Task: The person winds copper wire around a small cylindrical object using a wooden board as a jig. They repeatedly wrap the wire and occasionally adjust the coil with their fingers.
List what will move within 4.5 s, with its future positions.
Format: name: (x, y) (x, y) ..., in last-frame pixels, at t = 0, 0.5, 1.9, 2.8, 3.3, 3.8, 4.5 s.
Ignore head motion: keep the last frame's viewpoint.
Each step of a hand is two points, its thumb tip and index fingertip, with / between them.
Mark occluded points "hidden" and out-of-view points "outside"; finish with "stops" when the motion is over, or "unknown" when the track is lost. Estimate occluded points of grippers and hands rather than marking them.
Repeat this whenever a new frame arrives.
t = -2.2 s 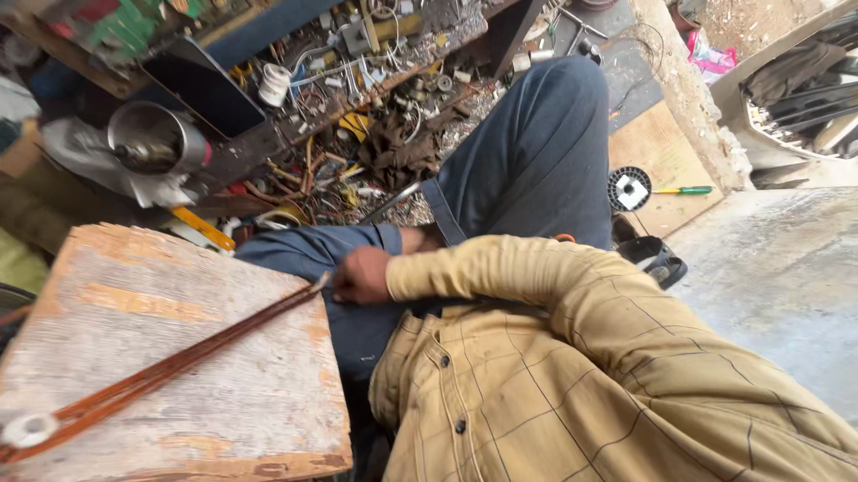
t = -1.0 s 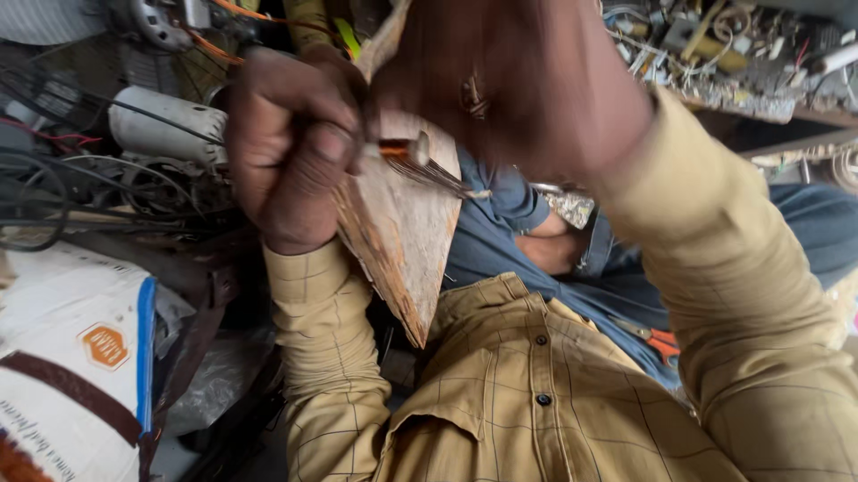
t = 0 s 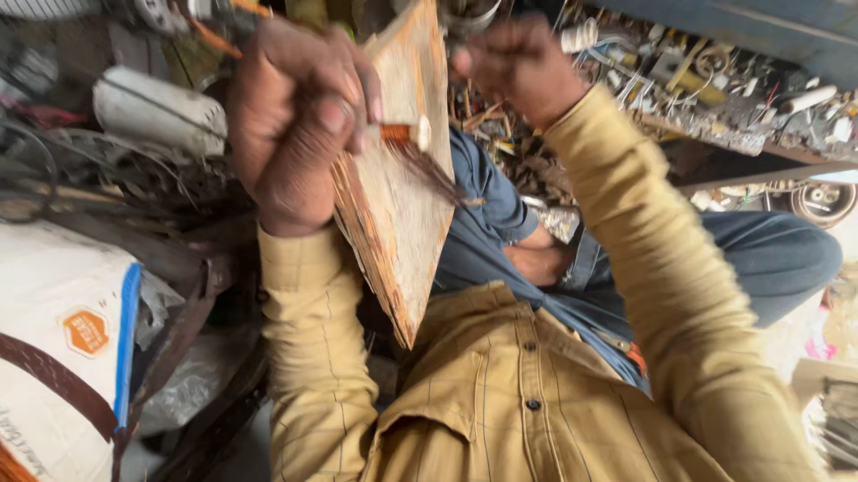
square wooden board with pegs: (397, 174) (405, 172) (426, 154) (360, 124) (370, 129) (381, 133) (415, 153)
copper wire coil: (422, 163) (425, 154) (371, 158) (349, 140) (349, 146) (349, 152) (374, 148)
left hand: (334, 103)/(341, 86) (332, 77)/(341, 58) (290, 70)/(292, 66) (210, 19)/(224, 3) unknown
right hand: (467, 75)/(482, 93) (456, 280)/(450, 275) (448, 181)/(453, 175) (439, 172)/(439, 167) (336, 189)/(338, 179) (407, 127)/(416, 120) (436, 231)/(439, 227)

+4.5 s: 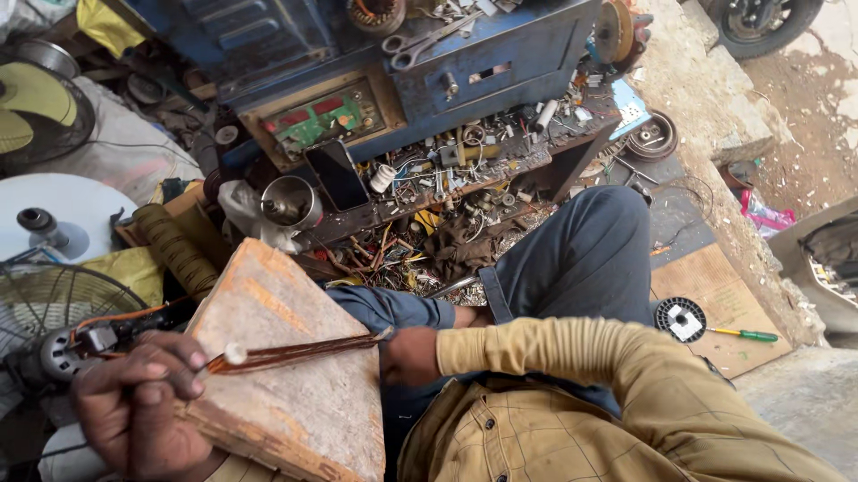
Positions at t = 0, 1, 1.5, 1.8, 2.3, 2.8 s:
square wooden board with pegs: (284, 361) (278, 373) (300, 395) (278, 375) (274, 373) (269, 380)
copper wire coil: (298, 352) (317, 353) (317, 356) (317, 357) (302, 354) (315, 360)
left hand: (151, 389)/(154, 376) (155, 403)/(158, 394) (185, 398)/(186, 387) (160, 414)/(162, 401) (164, 391)/(167, 382) (135, 408)/(141, 401)
right hand: (388, 379)/(389, 373) (383, 321)/(384, 310) (282, 370)/(276, 373) (344, 297)/(355, 290) (355, 414)/(361, 410) (399, 330)/(399, 324)

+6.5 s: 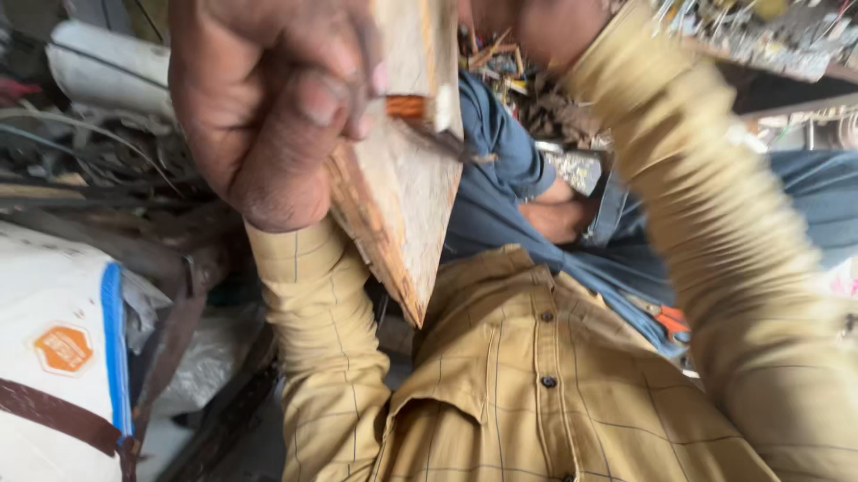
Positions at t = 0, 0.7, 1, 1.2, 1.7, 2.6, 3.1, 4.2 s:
square wooden board with pegs: (405, 161) (410, 144) (367, 140) (380, 152) (361, 158) (375, 142) (404, 152) (379, 141)
left hand: (315, 78)/(331, 55) (322, 46)/(323, 7) (248, 17)/outside (302, 8)/(334, 23) (258, 49)/(285, 28) (268, 19)/(288, 9) (317, 55)/(330, 28) (237, 19)/outside

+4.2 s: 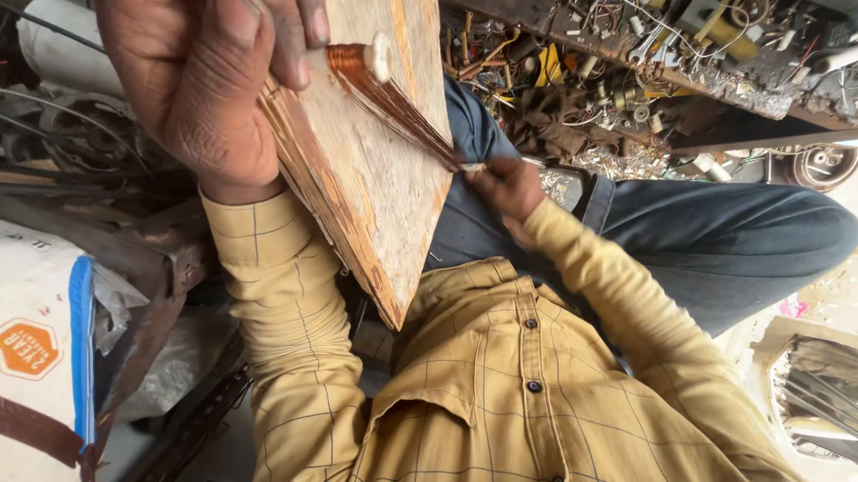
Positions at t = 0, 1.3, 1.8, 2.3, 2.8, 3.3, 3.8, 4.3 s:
square wooden board with pegs: (373, 141) (380, 149) (405, 169) (361, 150) (398, 165) (406, 170) (380, 137) (383, 114)
copper wire coil: (398, 110) (408, 118) (434, 116) (419, 93) (436, 111) (444, 108) (403, 103) (374, 107)
left hand: (232, 2)/outside (283, 49)/outside (344, 51)/(367, 31) (265, 21)/(297, 28) (337, 62)/(362, 49) (360, 31)/(382, 30) outside (195, 23)/(211, 23)
right hand: (473, 178)/(479, 179) (496, 67)/(471, 81) (506, 228)/(492, 231) (471, 190)/(475, 193) (488, 32)/(478, 23) (496, 213)/(483, 215) (469, 191)/(469, 183) outside/(433, 5)

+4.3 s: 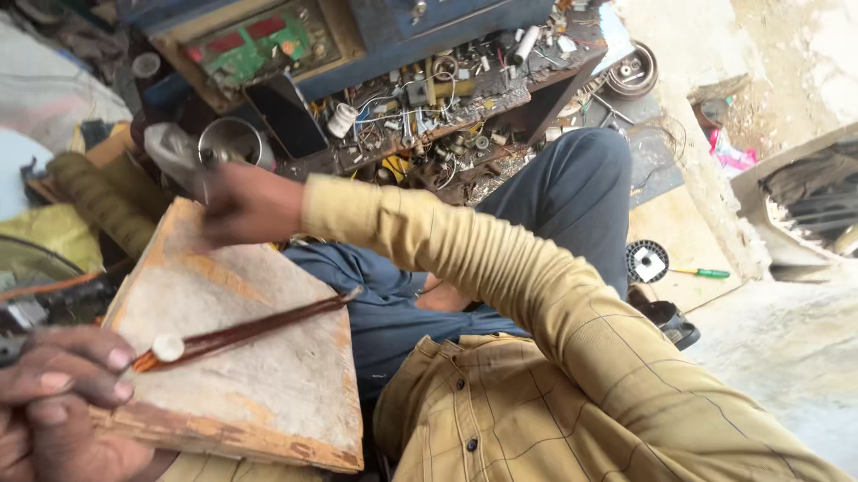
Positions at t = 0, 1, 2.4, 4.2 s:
square wooden board with pegs: (239, 341) (238, 339) (273, 295) (172, 390)
copper wire coil: (248, 331) (253, 338) hidden (308, 301)
left hand: (56, 408)/(75, 394) (104, 416)/(94, 404) (229, 242)/(241, 231) (80, 387)/(87, 362)
right hand: (215, 254)/(241, 243) (343, 289)/(345, 288) (301, 344)/(277, 332) (303, 244)/(315, 242)

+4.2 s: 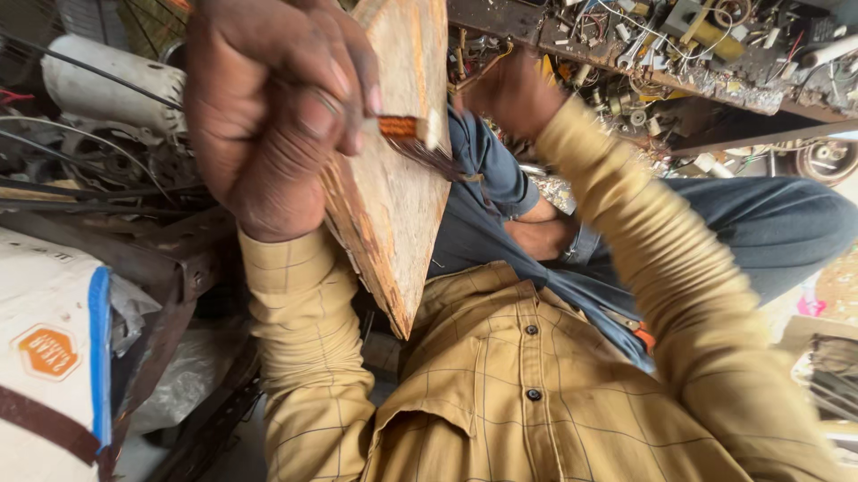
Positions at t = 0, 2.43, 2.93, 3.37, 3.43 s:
square wooden board with pegs: (393, 177) (403, 170) (369, 162) (408, 182) (399, 181)
copper wire coil: (421, 150) (439, 114) (417, 115) (445, 130) (450, 132)
left hand: (321, 98)/(326, 68) (327, 65)/(350, 61) (259, 48)/(283, 60) (368, 83)/(382, 57) (354, 89)/(370, 67)
right hand: (462, 92)/(470, 98) (491, 252)/(482, 242) (477, 197)/(475, 190) unknown

